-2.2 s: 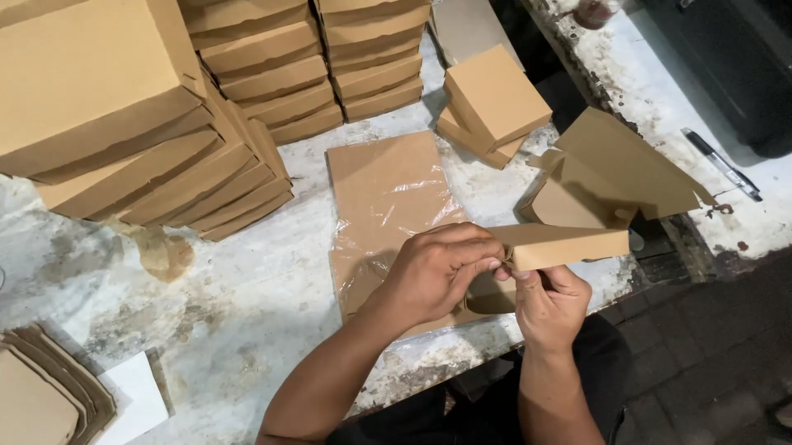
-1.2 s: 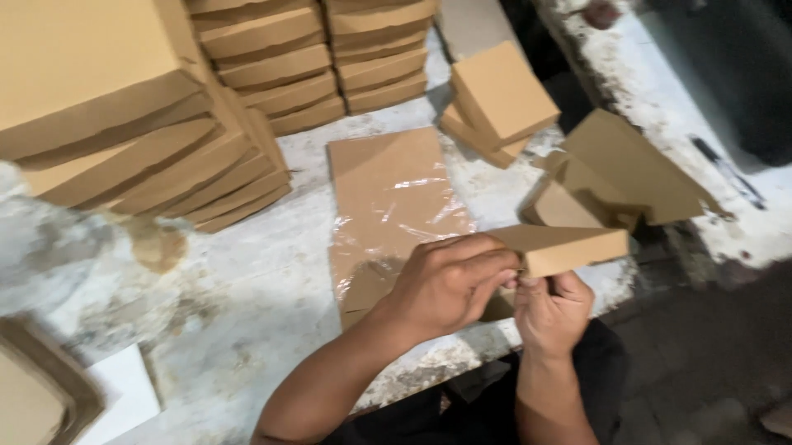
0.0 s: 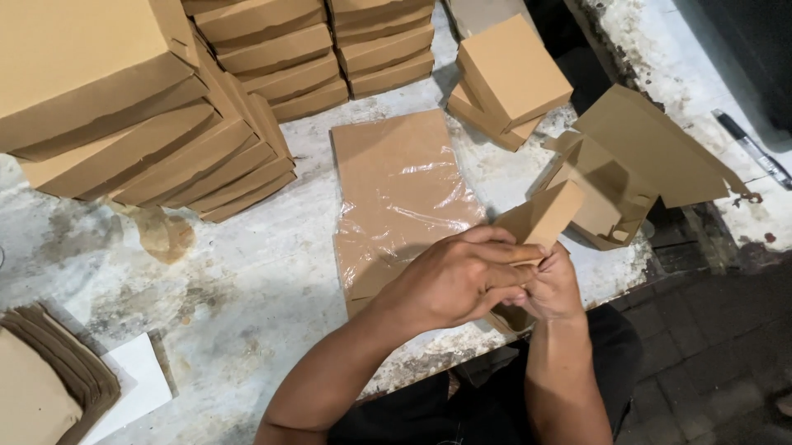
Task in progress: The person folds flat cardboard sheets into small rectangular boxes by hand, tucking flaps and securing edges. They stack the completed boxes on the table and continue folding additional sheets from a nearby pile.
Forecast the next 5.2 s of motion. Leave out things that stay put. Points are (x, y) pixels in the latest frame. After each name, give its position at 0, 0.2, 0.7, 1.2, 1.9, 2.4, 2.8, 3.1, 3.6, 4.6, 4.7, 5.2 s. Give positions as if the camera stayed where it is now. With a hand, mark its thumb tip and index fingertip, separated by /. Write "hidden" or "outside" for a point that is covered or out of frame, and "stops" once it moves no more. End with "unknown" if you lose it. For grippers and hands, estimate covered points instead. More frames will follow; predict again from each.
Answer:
folded brown cardboard box: (530, 245) (527, 241) (540, 193) (550, 194) (572, 208) (561, 204) (580, 228) (595, 226) (591, 227) (559, 192) (555, 192) (548, 187)
left hand: (525, 295)/(534, 280) (509, 271)/(528, 270) (444, 193)/(436, 158) (446, 212)/(464, 190) (444, 186)/(470, 161) (439, 183)/(460, 152) (476, 230)/(510, 211) (526, 279)/(563, 268) (518, 277)/(555, 272) (506, 260)/(537, 232) stops
right hand: (507, 267)/(511, 259) (500, 256)/(515, 258) (608, 271)/(609, 183) (554, 252)/(646, 202) (638, 250)/(632, 193) (620, 244)/(646, 195) (631, 246)/(633, 187) (625, 241)/(607, 212) (619, 236)/(613, 218) (516, 261)/(552, 230) (521, 256)/(544, 230) (523, 256)/(541, 224)

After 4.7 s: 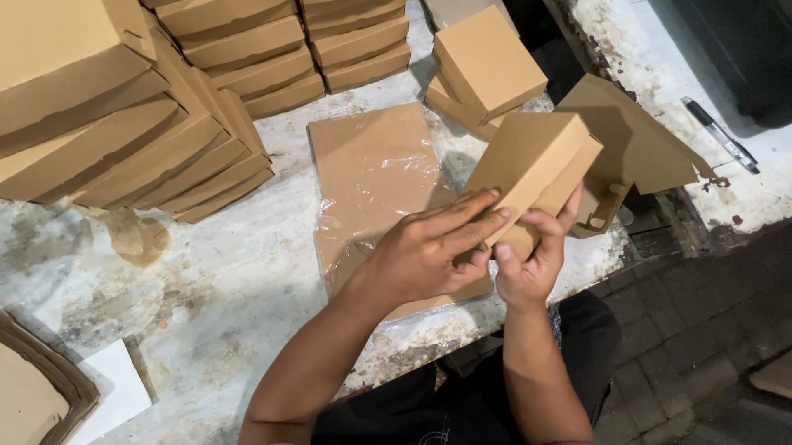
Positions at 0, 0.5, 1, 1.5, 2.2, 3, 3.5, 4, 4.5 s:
folded brown cardboard box: (530, 179) (523, 174) (510, 179) (476, 176) (495, 173) (529, 27) (509, 38) stops
left hand: (483, 250)/(509, 218) (486, 250)/(511, 217) (490, 251)/(513, 221) (498, 246)/(515, 224) (481, 223)/(433, 141) outside outside (508, 5)/(467, 15) (505, 10)/(453, 26)
right hand: (498, 244)/(521, 218) (501, 244)/(518, 212) (547, 237)/(523, 201) (540, 233)/(552, 193) (479, 223)/(500, 201) (538, 203)/(548, 184) (510, 213)/(526, 186) (546, 111)/(539, 114) (561, 100)/(542, 96)

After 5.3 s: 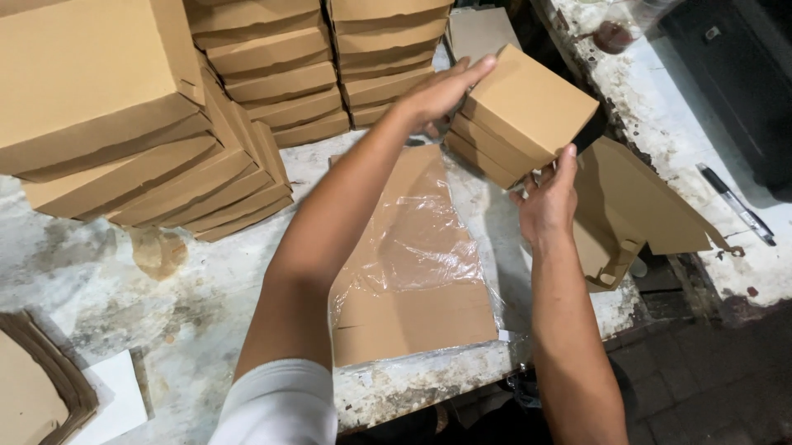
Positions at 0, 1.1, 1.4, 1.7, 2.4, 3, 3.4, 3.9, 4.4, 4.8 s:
folded brown cardboard box: (530, 105) (510, 107) (479, 108) (465, 109) (399, 155) (300, 147) (281, 149) stops
short stack of two closed cardboard boxes: (493, 155) (479, 163) (448, 165) (436, 169) (397, 218) (310, 208) (287, 211) (235, 228) stops
plastic-wrapped pack of brown sheets: (411, 257) (409, 338) stops
tall stack of closed cardboard boxes: (142, 124) (142, 124) (142, 124) (142, 124) (142, 124) (142, 124) (142, 124) (142, 124) (142, 124) (129, 135)
left hand: (494, 58)/(468, 54) (408, 243)/(382, 202) (398, 161)/(376, 145) (409, 167)/(391, 152) (374, 196)/(365, 184) (111, 260)/(116, 236) (112, 206)/(133, 189) (68, 217)/(119, 191) outside outside
right hand: (574, 149)/(558, 145) (562, 123)/(546, 125) (537, 120)/(514, 119) (527, 123)/(508, 122) (476, 142)/(456, 142) (382, 129)/(369, 131) (359, 126)/(363, 134) (377, 119)/(361, 128) (243, 127)/(248, 70) (187, 119)/(201, 79)

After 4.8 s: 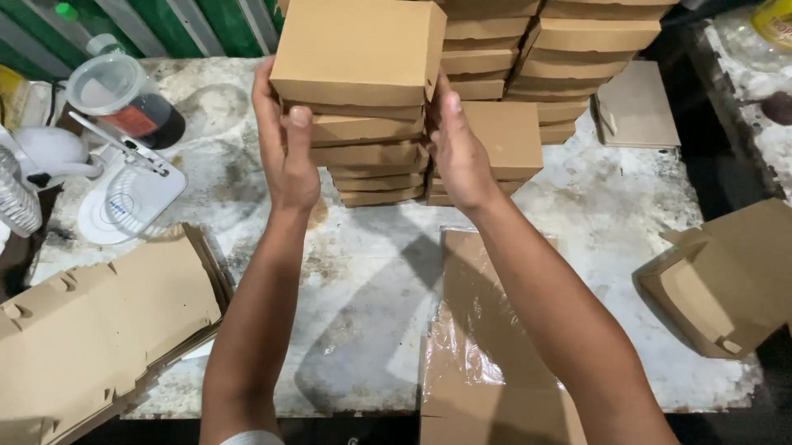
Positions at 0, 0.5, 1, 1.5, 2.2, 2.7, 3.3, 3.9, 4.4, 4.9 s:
left hand: (298, 110)/(271, 61) (318, 103)/(265, 64) (289, 109)/(238, 70) (334, 162)/(289, 128) (323, 180)/(295, 152) (375, 193)/(323, 172) (360, 188)/(324, 163) (357, 101)/(326, 45) unknown
right hand: (456, 97)/(442, 71) (440, 77)/(435, 73) (460, 84)/(444, 56) (452, 133)/(440, 124) (446, 206)/(443, 161) (533, 186)/(527, 180) (519, 176)/(522, 174) (603, 280)/(594, 244) outside/(734, 429) (739, 435)/(746, 417)

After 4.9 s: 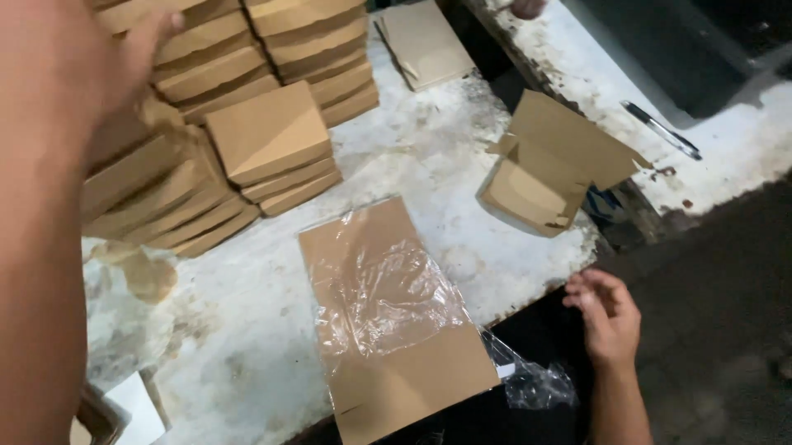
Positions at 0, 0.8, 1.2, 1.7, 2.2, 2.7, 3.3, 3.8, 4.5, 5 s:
partly folded cardboard box: (554, 163) (484, 153) (450, 191) (478, 192) (505, 215) (520, 238) (551, 242) (558, 247) stops
right hand: (585, 293)/(587, 275) (498, 208)/(502, 175) (463, 220)/(464, 208) (456, 205)/(467, 188) (476, 215)/(474, 207) (492, 207)/(479, 189) (512, 224)/(513, 196) (529, 227)/(520, 197) (520, 228)/(510, 200) (520, 231)/(515, 204)

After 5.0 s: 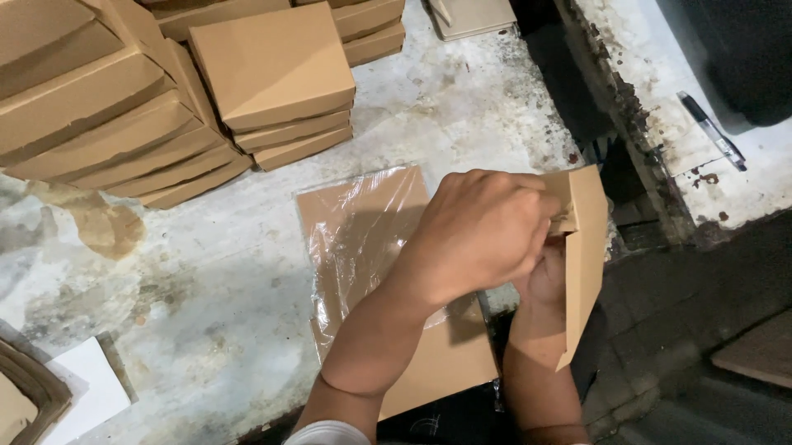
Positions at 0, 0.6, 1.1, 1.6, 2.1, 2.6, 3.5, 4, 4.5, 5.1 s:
partly folded cardboard box: (573, 241) (570, 221) (571, 238) (552, 237) (568, 208) (567, 183) (549, 195) (461, 160) (447, 172) (469, 138)
left hand: (531, 219)/(525, 236) (530, 230)/(581, 169) (534, 261)/(566, 202) (527, 230)/(523, 226) (506, 189)/(555, 156) (478, 159)/(491, 165) (529, 175)/(504, 130) (562, 201)/(545, 187) (575, 222)/(534, 223) (533, 187)/(533, 196)
right hand: (558, 227)/(556, 196) (541, 223)/(548, 194) (545, 232)/(564, 201) (545, 241)/(570, 215) (577, 242)/(597, 214) (640, 239)/(617, 210) (603, 222)/(601, 211) (504, 217)/(556, 199) (566, 208)/(560, 215) (549, 207)/(552, 206)

